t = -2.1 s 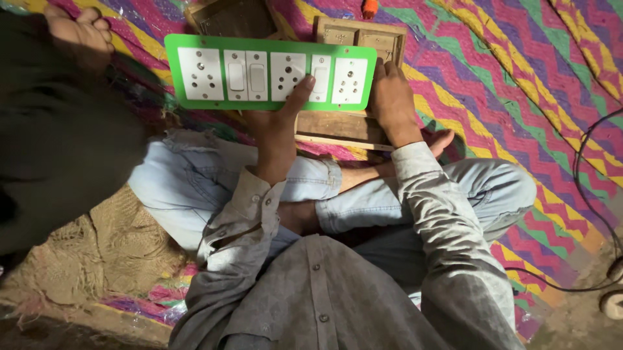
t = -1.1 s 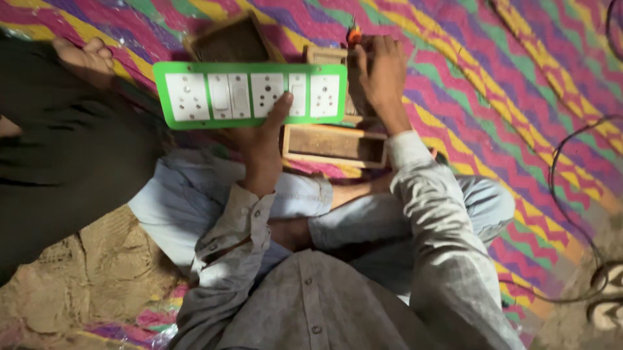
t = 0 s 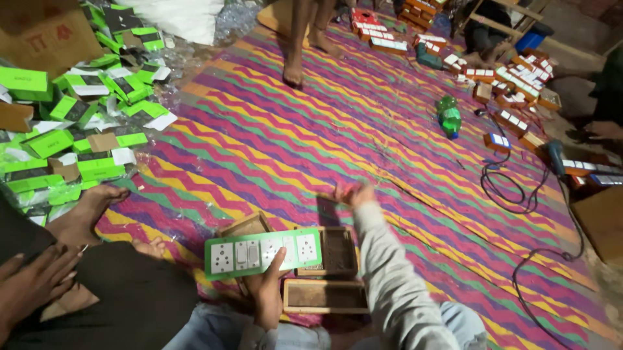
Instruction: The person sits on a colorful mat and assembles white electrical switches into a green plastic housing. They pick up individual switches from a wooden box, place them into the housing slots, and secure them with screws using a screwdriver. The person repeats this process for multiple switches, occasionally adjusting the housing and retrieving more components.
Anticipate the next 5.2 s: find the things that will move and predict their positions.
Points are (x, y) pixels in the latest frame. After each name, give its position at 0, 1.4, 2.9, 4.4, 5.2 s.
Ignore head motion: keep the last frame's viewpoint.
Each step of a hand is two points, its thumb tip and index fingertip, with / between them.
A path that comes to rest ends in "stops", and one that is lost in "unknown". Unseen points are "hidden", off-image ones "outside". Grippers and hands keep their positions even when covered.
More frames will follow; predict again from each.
green switchboard with white switches and sockets: (263, 253) (257, 259) (276, 264) (285, 259) (344, 278)
left hand: (282, 254)/(273, 246) (283, 260)/(267, 250) (291, 268)/(281, 263) (307, 264)/(300, 256) (370, 319)/(361, 290)
right hand: (378, 159)/(358, 151) (349, 330)/(344, 324) (341, 246)/(342, 242) (326, 247)/(333, 240) (388, 259)/(390, 282)

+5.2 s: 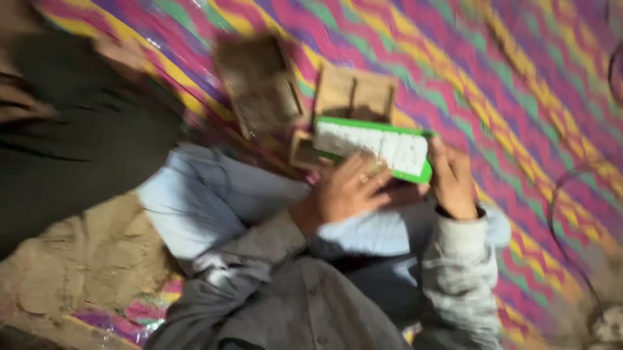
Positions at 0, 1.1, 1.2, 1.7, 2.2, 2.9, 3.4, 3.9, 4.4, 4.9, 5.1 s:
green switchboard with white switches and sockets: (372, 149) (276, 117) (278, 118) (304, 130) (316, 141) (318, 141) (319, 143) (310, 137) stops
small metal nut: hidden hidden hidden (367, 102) (343, 103) (344, 103) (346, 105) (335, 93) stops
left hand: (387, 201)/(389, 170) (258, 106)/(294, 92) (262, 106)/(296, 92) (267, 108)/(318, 96) (282, 115)/(334, 116) (288, 116)/(337, 116) (289, 117)/(337, 117) (272, 111)/(326, 111) stops
right hand: (437, 142)/(426, 166) (340, 123)/(337, 117) (342, 124)/(338, 120) (366, 100)/(372, 99) (348, 108)/(352, 99) (349, 109)/(356, 101) (346, 108)/(357, 102) (337, 116)/(341, 104) (339, 116)/(339, 102) (336, 120)/(341, 105) (335, 119)/(341, 108)

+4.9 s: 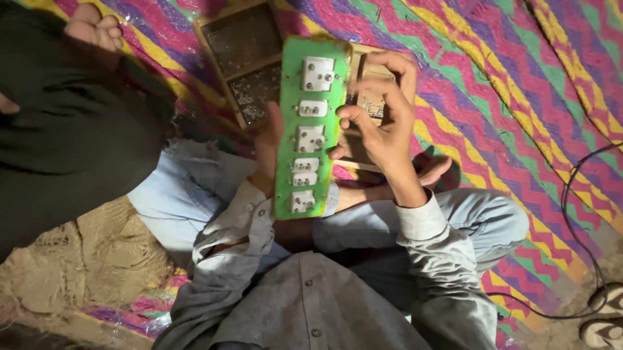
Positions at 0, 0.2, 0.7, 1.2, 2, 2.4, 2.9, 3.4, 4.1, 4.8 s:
green switchboard with white switches and sockets: (311, 128) (310, 129) (312, 127) (352, 143) (328, 153) (330, 155) (332, 155) (336, 154) (305, 131) (387, 146)
small metal screw: hidden hidden hidden hidden hidden (377, 92) (351, 132) (355, 131) hidden hidden
left hand: (266, 101)/(325, 100) (267, 100)/(326, 97) (273, 98)/(332, 105) (342, 122)/(334, 92) (333, 118)/(332, 110) (336, 119)/(335, 107) (342, 123)/(338, 111) (349, 128)/(348, 107) (280, 89)/(266, 76) (350, 138)/(343, 96)
right hand: (341, 107)/(346, 91) (340, 106)/(347, 94) (342, 107)/(353, 86) (344, 155)/(359, 113) (368, 109)/(368, 103) (381, 91)/(389, 91) (357, 132)/(360, 129) (354, 130)/(371, 117) (326, 157)/(321, 126) (409, 161)/(387, 144)

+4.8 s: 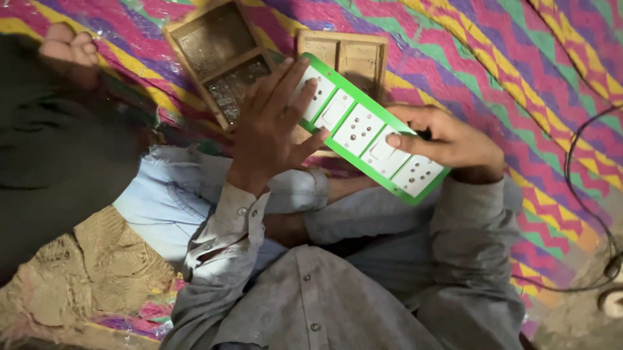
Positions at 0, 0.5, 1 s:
green switchboard with white switches and sockets: (365, 129) (378, 161) (243, 42)
left hand: (326, 126)/(313, 83) (344, 158)/(320, 116) (258, 102)/(261, 87)
right hand: (389, 143)/(367, 128) (409, 159)/(380, 142) (328, 89)/(325, 74)

